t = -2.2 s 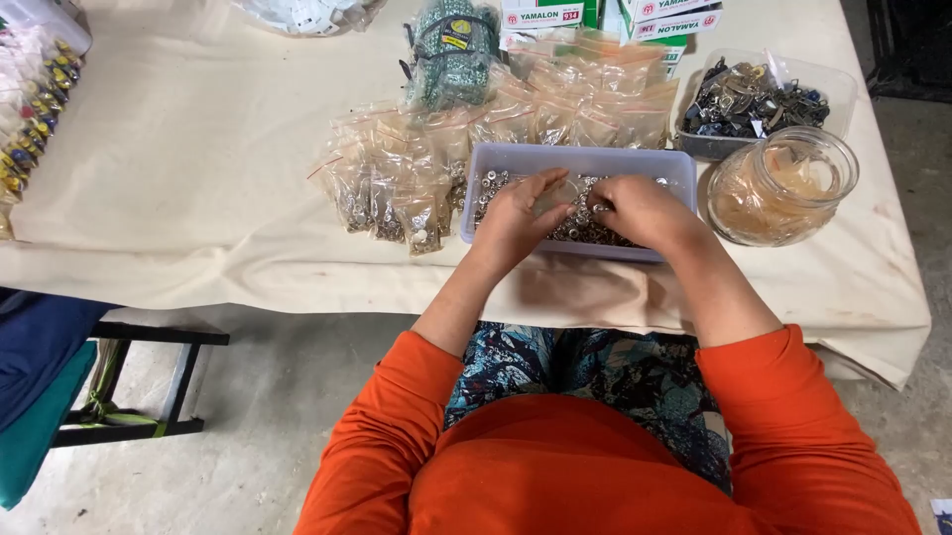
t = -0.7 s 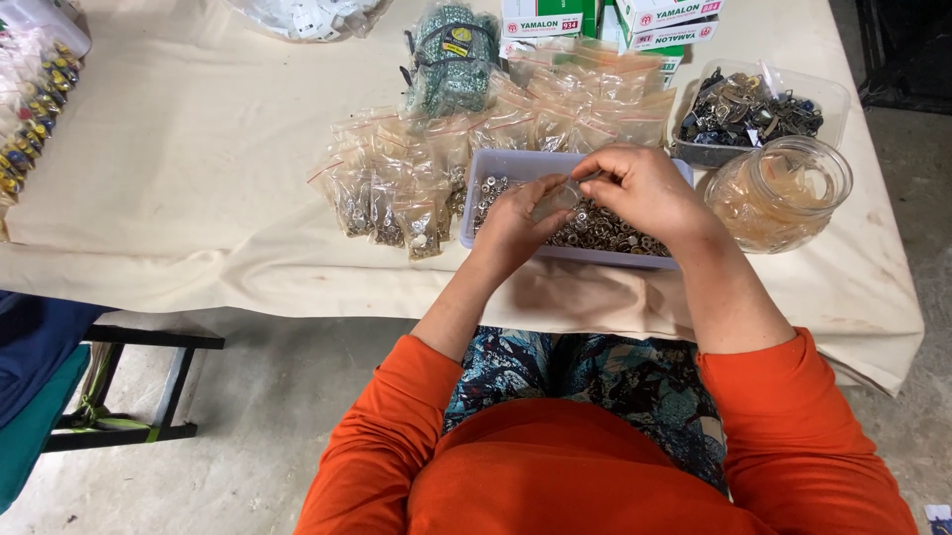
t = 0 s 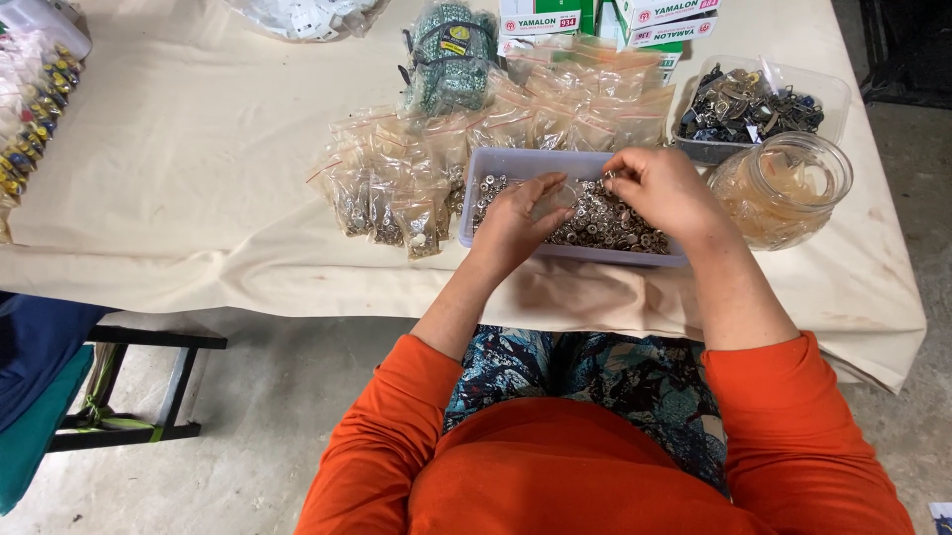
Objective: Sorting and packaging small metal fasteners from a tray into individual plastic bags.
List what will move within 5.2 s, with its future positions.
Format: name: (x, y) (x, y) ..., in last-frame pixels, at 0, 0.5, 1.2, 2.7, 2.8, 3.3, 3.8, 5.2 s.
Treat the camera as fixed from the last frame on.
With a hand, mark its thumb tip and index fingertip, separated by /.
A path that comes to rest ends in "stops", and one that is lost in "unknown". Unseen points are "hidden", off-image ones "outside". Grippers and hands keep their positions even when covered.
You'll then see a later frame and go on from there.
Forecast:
right hand: (613, 198)/(608, 186) (588, 187)/(581, 174) (603, 231)/(599, 213) (612, 230)/(610, 208) (615, 229)/(611, 209) (594, 188)/(586, 186) (601, 225)/(594, 206) (612, 233)/(613, 228)

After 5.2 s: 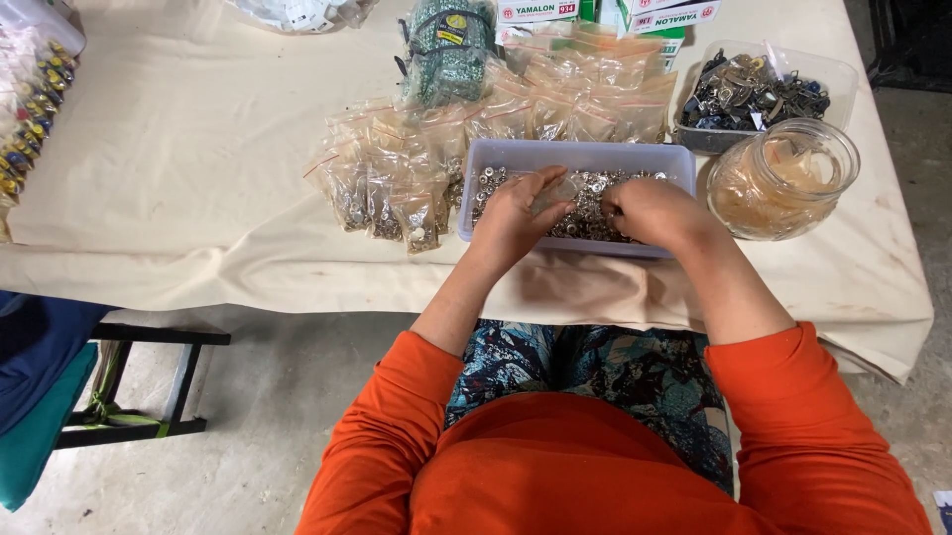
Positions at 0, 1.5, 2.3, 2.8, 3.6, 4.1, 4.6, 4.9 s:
small clear zip bag of metal fasteners: (555, 193) (554, 192) (565, 188) (576, 247) (403, 206) (451, 175) stops
left hand: (568, 208)/(563, 168) (569, 207)/(564, 168) (575, 214)/(569, 156) (598, 281)/(598, 270) (409, 232)/(413, 224) (452, 186)/(444, 182) (457, 190)/(416, 149) (448, 187)/(414, 149)
right hand: (613, 225)/(614, 220) (603, 180)/(599, 175) (585, 188)/(582, 188) (584, 253)/(597, 247) (618, 313)/(606, 291) (632, 315)/(621, 301) (633, 317)/(625, 304) (847, 170)/(845, 155)

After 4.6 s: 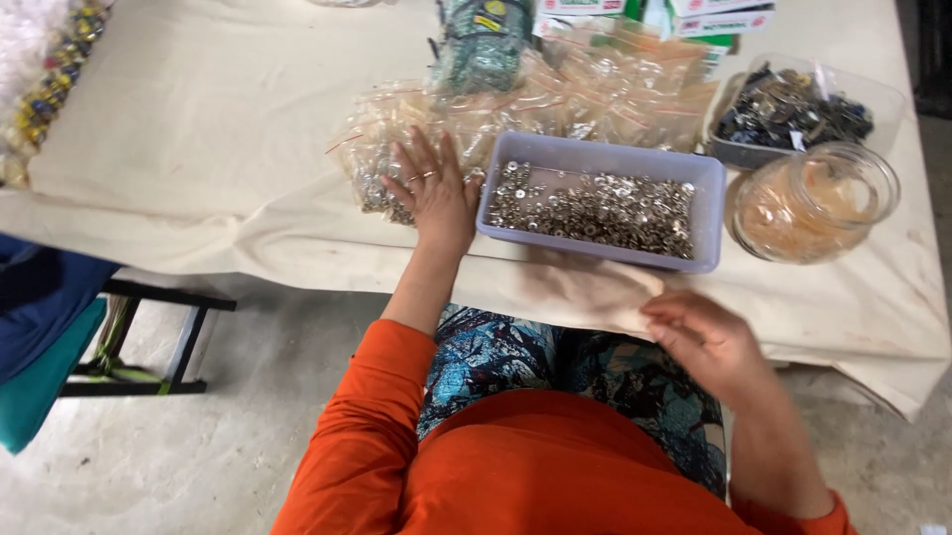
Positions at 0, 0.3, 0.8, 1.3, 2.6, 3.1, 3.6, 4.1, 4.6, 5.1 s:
small clear zip bag: hidden (856, 191) (849, 192) (680, 227) (601, 269) (601, 305) (591, 333) (569, 349) (538, 179) (569, 163)
left hand: (481, 180)/(443, 135) (471, 176)/(442, 134) (466, 170)/(437, 132) (636, 274)/(629, 202) (610, 257)/(619, 266) (618, 310)/(640, 284) (599, 362)/(626, 318) (589, 362)/(616, 321) (558, 204)/(545, 148) (593, 182)/(579, 131)
right hand: (649, 327)/(642, 313) (891, 199)/(890, 184) (884, 155)/(896, 162) (761, 222)/(755, 218) (661, 308)/(653, 295) (613, 320)/(610, 302) (614, 348)/(585, 336) (604, 349)/(573, 335) (579, 206)/(559, 179) (611, 210)/(606, 204)

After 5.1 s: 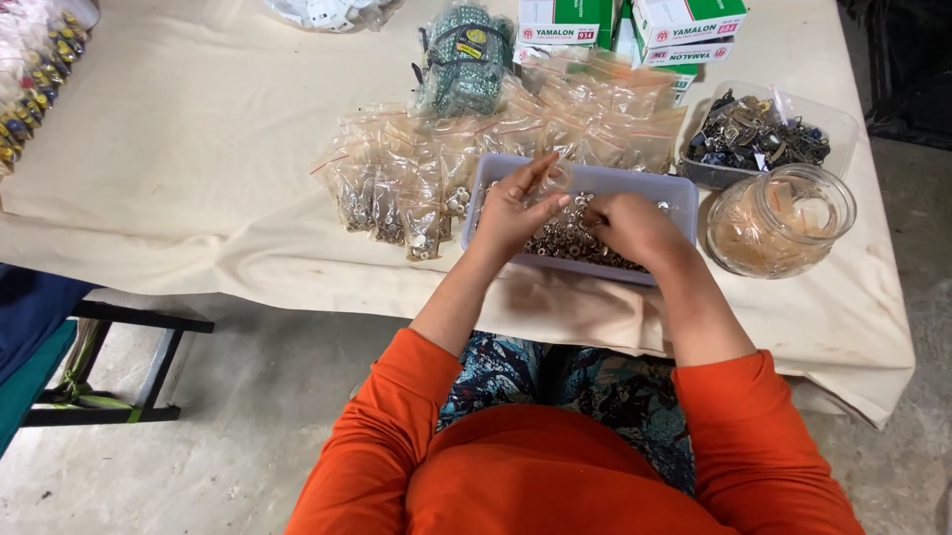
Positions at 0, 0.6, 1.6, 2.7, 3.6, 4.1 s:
left hand: (574, 203)/(559, 155) (578, 214)/(572, 169) stops
right hand: (591, 230)/(586, 224) (609, 175)/(603, 157) (617, 197)/(602, 190) (604, 182)/(602, 180) (611, 200)/(604, 187) (589, 198)/(581, 184)

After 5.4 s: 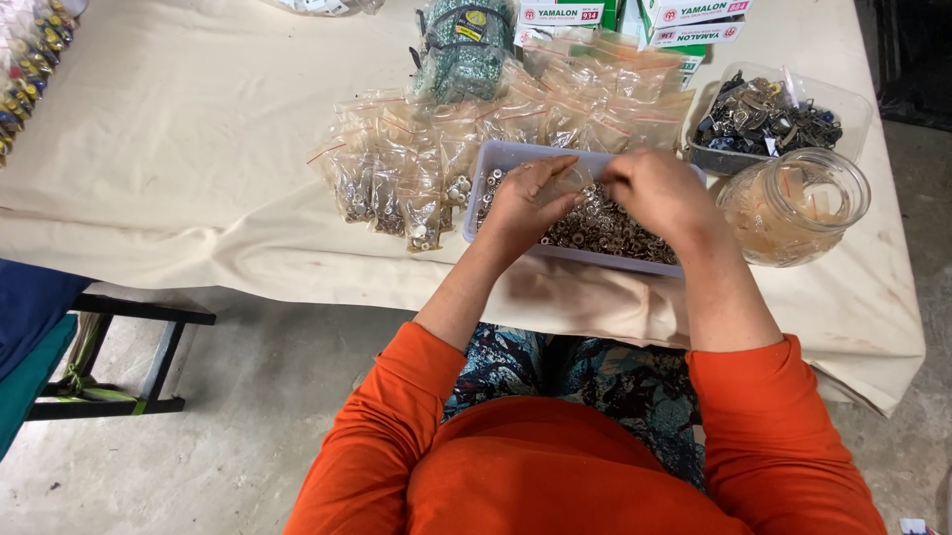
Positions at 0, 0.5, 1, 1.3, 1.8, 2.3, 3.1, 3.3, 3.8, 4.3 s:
right hand: (611, 200)/(601, 196) (606, 212)/(601, 204) (633, 186)/(622, 183) (596, 170)/(588, 166) (578, 177)/(574, 178) (617, 215)/(619, 208) (599, 159)/(591, 153) (621, 195)/(605, 190) (621, 203)/(614, 201) (624, 162)/(618, 152)

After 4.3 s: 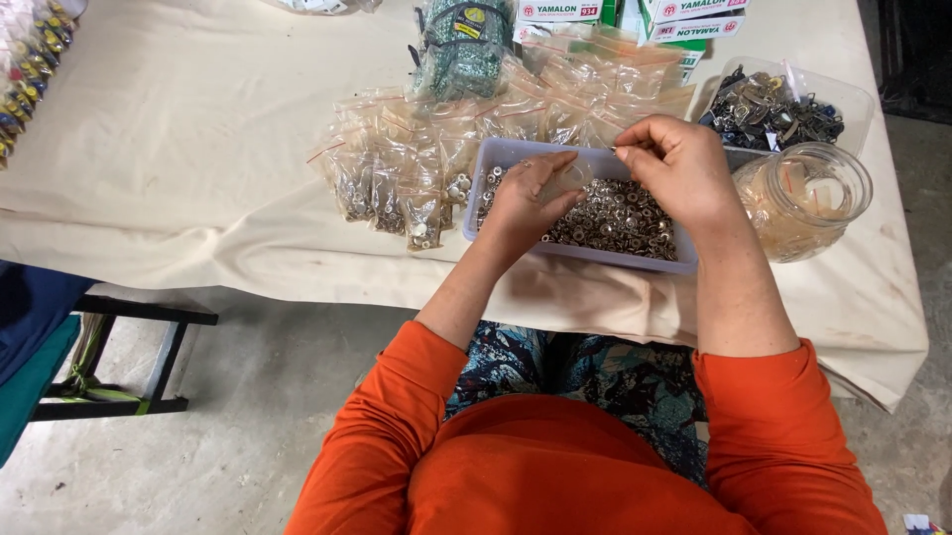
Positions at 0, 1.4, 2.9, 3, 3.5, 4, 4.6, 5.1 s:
right hand: (625, 157)/(618, 147) (598, 154)/(595, 142) (599, 161)/(592, 155) (609, 166)/(604, 155) (619, 206)/(613, 201) (610, 213)/(607, 204) (606, 204)/(600, 200) (614, 162)/(605, 157)

